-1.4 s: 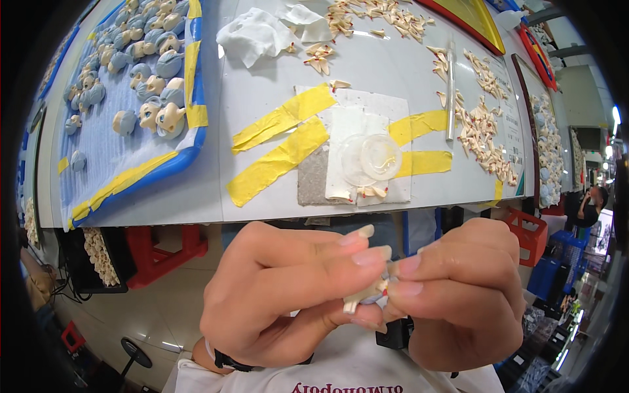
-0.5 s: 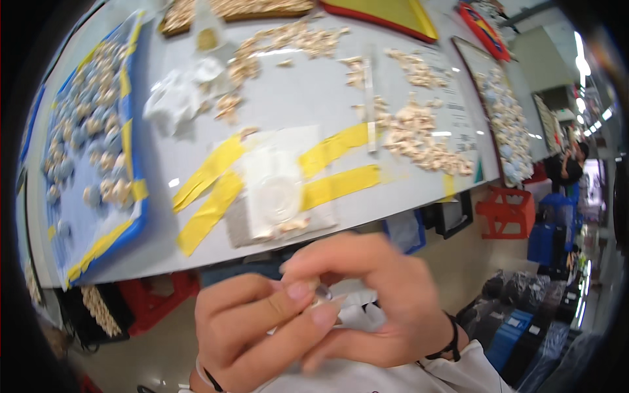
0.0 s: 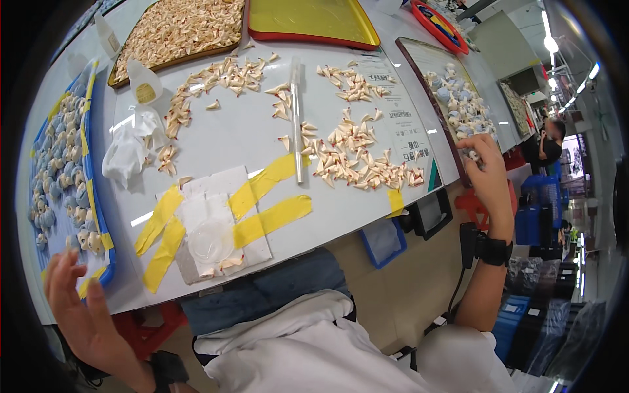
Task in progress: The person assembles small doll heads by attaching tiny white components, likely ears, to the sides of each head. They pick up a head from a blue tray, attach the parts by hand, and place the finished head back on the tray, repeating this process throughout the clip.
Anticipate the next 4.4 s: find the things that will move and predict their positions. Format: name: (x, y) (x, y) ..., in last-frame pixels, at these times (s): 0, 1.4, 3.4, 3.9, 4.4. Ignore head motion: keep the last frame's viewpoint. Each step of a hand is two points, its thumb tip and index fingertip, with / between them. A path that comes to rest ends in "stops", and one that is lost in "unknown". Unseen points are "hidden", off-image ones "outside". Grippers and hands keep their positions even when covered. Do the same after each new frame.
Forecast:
blue-haired doll head: (73, 243) (152, 310) (174, 310) (154, 309) (189, 323)
tiny pointed doll ear: hidden (280, 214) (194, 321) (172, 318) (203, 331)
tiny pointed doll ear: hidden hidden (238, 94) (279, 131) (230, 226)
left hand: (83, 283)/(64, 255) (188, 337)/(152, 295) (212, 326)/(168, 299) (192, 324)/(151, 293) (226, 343)/(184, 301)
right hand: (473, 161)/(466, 144) (297, 208)/(285, 197) (247, 96)/(250, 84) (292, 135)/(290, 126) (259, 215)/(238, 213)

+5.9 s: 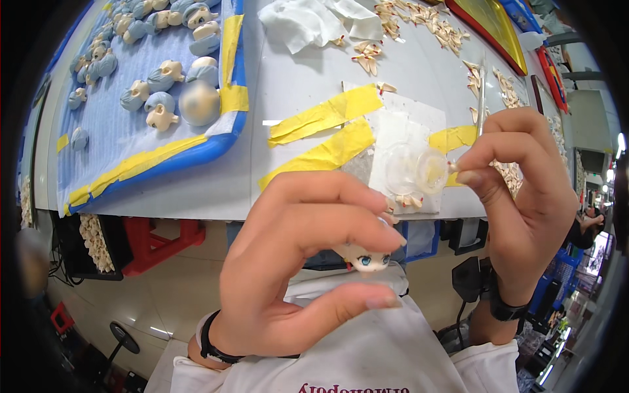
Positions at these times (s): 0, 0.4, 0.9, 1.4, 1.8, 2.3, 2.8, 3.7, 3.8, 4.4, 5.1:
blue-haired doll head: (367, 255) (388, 262) (388, 276) (409, 279) (564, 197) (561, 199) hidden hidden hidden hidden hidden
blue-haired doll head: (135, 95) (135, 95) (135, 95) (135, 95) (143, 91) (151, 86) (158, 83) (124, 172) (140, 189) (299, 223) (314, 243)
tiny pointed doll ear: (343, 253) (357, 258) (361, 283) hidden hidden hidden hidden hidden hidden hidden hidden
tiny pointed doll ear: (453, 167) (477, 242) (402, 274) (431, 274) hidden hidden hidden hidden hidden hidden hidden
tiny pointed doll ear: hidden hidden hidden hidden hidden hidden hidden (543, 158) (544, 159) (497, 157) (499, 152)
left hand: (387, 291)/(372, 236) (417, 320)/(390, 225) (407, 353)/(365, 237) (418, 312)/(409, 255) (126, 144)/(115, 101) (118, 121)/(122, 85) (142, 110)/(151, 72) (113, 202)/(104, 142) (136, 241)/(117, 162) (314, 268)/(266, 189) (341, 299)/(297, 209)
right hand: (472, 173)/(482, 163) (473, 245)/(491, 229) (406, 280)/(428, 271) (428, 317)/(472, 227) (565, 200)/(565, 187) (559, 202)/(563, 187) (543, 153)/(543, 135) (551, 163)/(548, 157) (551, 167)/(549, 161) (502, 157)/(510, 142) (504, 149)/(513, 140)

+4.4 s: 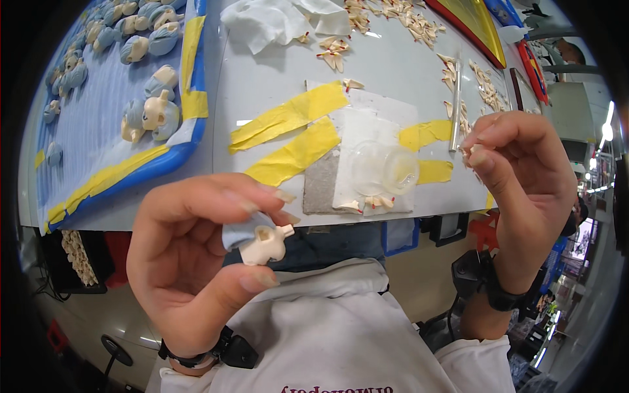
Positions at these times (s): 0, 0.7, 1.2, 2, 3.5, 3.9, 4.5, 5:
blue-haired doll head: (254, 239) (271, 259) (290, 254) (335, 260) (296, 248) (280, 252) (302, 267) (298, 248)
tiny pointed doll ear: (473, 152) (474, 148) (418, 178) (441, 240) (312, 265) (290, 268) (308, 280) (277, 259)
tiny pointed doll ear: hidden hidden hidden hidden (378, 46) (484, 126) (414, 171) (415, 175)
left hand: (274, 283)/(226, 200) (305, 313)/(257, 220) (304, 298)/(282, 226) (348, 301)/(331, 229) (321, 273)/(293, 232) (294, 270)/(273, 228) (313, 289)/(296, 241) (329, 291)/(297, 214)
right hand: (478, 152)/(487, 136) (479, 145)/(489, 134) (432, 175)/(443, 158) (424, 244)/(465, 218) (392, 37)/(392, 28) (503, 132)/(502, 117) (438, 174)/(442, 162) (448, 184)/(449, 172)

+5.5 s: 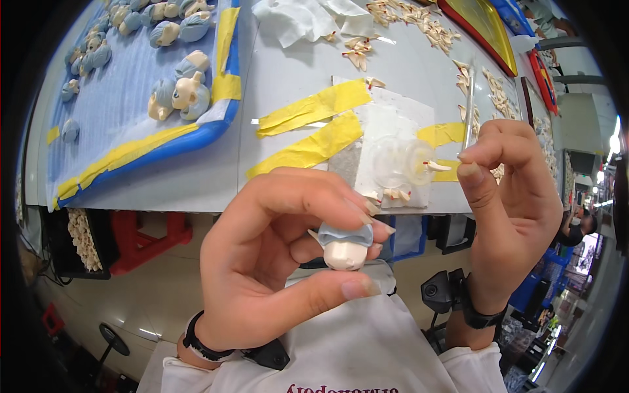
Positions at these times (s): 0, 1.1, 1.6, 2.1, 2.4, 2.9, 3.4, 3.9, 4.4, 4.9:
blue-haired doll head: (345, 246) (367, 256) (374, 263) (372, 250) (362, 260) (367, 279) (410, 276) (544, 180) hidden hidden
blue-haired doll head: (191, 97) (191, 97) (191, 97) (191, 97) (191, 97) (191, 97) (191, 97) (191, 97) (217, 73) (206, 78)
tiny pointed doll ear: (316, 236) hidden hidden hidden (326, 254) (332, 285) hidden hidden hidden hidden
tiny pointed doll ear: (437, 166) (459, 244) (484, 249) (460, 266) (421, 280) (395, 279) hidden hidden hidden hidden
left hand: (376, 302)/(344, 212) (383, 333)/(350, 223) (389, 325)/(361, 270) (387, 313)/(337, 204) (371, 323)/(332, 217) (373, 314)/(346, 241) (404, 309)/(409, 284) (125, 86)/(129, 41) (172, 98)/(194, 62) (172, 103)/(174, 77)
right hand: (462, 169)/(475, 158) (470, 249)/(479, 227) (483, 273)/(495, 239) (463, 275)/(485, 252) (414, 281)/(451, 261) (409, 271)/(410, 277) (378, 335)/(395, 235) (542, 186)/(544, 169) (525, 143)/(525, 130) (517, 139)/(516, 131)

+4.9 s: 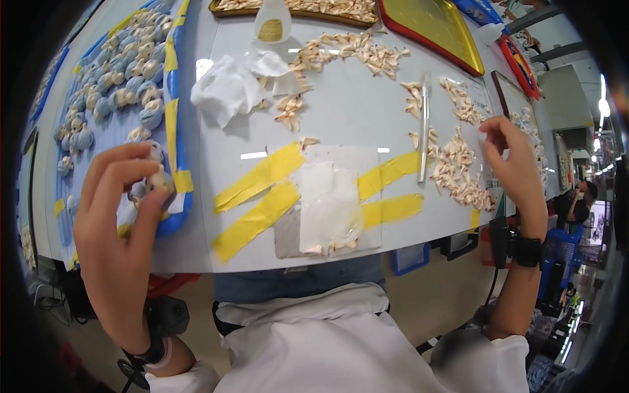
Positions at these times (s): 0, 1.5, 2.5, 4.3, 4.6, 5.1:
blue-haired doll head: (159, 184) (233, 298) (253, 291) (302, 307) (255, 283) (244, 284)
tiny pointed doll ear: hidden (433, 186) (373, 217) (319, 311) (260, 296) (250, 296)
left hand: (146, 193)/(142, 174) (251, 340)/(213, 276) (276, 328)/(245, 265) (320, 318)/(284, 283) (295, 308)/(241, 265) (283, 311)/(229, 266)
right hand: (490, 143)/(487, 134) (437, 189)/(451, 174) (389, 207)/(394, 196) (349, 282)/(355, 287) (364, 70)/(361, 53) (398, 93)/(386, 79)

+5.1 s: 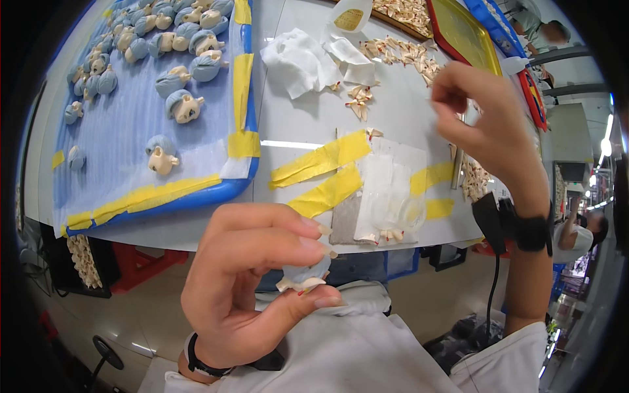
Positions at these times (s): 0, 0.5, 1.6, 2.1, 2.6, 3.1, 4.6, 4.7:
blue-haired doll head: (306, 269) (322, 287) (335, 300) (335, 288) (356, 299) (362, 305) (528, 185) (528, 185)
tiny pointed doll ear: (312, 283) (323, 294) (316, 287) (312, 282) (328, 302) hidden hidden hidden
tiny pointed doll ear: (433, 104) (476, 203) (427, 212) (464, 215) (381, 295) (387, 301) hidden hidden
left hand: (338, 300)/(298, 248) (339, 306)/(329, 266) (356, 321)/(344, 289) (354, 325)/(329, 241) (373, 345)/(341, 267) (381, 336)/(360, 283) (118, 135)/(126, 96) (124, 135)/(134, 94)
right hand: (451, 108)/(444, 93) (479, 212)/(491, 203) (450, 213)/(454, 209) (459, 226)/(475, 213) (382, 296)/(401, 292) (383, 327)/(410, 273) (530, 193)/(531, 179) (530, 193)/(530, 179)

